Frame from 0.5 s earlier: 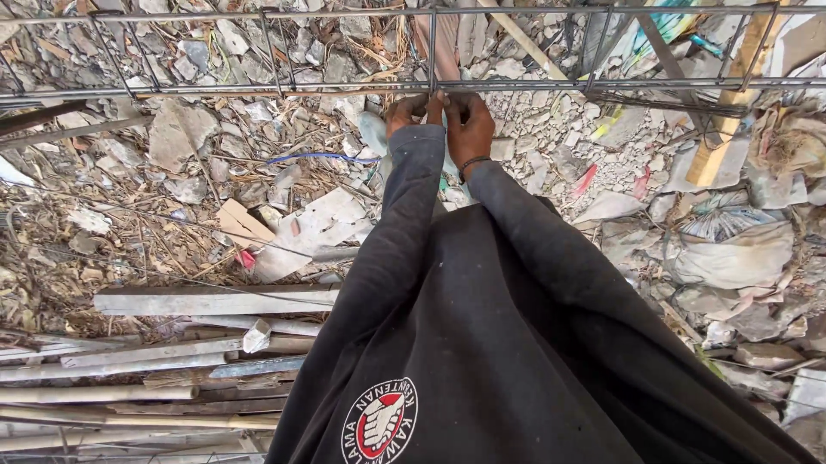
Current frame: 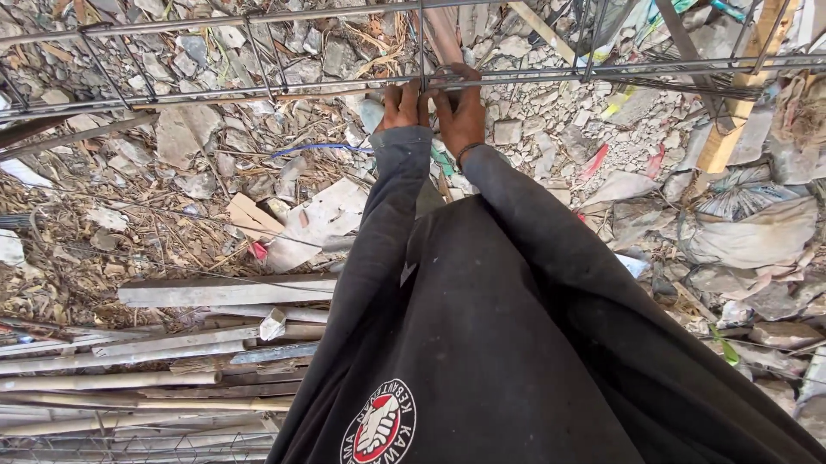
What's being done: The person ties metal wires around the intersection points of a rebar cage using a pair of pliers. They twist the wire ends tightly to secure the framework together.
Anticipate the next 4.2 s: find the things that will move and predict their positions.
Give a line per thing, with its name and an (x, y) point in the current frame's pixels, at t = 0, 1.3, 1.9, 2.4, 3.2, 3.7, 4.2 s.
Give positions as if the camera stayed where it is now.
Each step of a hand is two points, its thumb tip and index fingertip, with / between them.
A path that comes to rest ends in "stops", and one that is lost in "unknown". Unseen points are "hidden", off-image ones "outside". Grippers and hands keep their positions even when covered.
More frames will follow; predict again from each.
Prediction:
metal pliers: hidden hidden hidden (622, 78) (803, 72) (525, 136) (518, 122)
thin metal tie wire: (431, 81) (434, 84) (456, 103) (451, 103) (467, 87) (497, 82) (500, 81)
left hand: (425, 95)/(417, 79) (424, 109)/(416, 92) (438, 98)/(447, 102) (445, 109)/(456, 112) (473, 102)/(469, 89) (485, 106)/(492, 85) (486, 106)/(495, 90)
right hand: (438, 94)/(453, 68) (442, 114)/(448, 100) (490, 105)/(464, 114) (604, 69)/(608, 67) outside (519, 164)/(529, 117) (515, 161)/(523, 112)

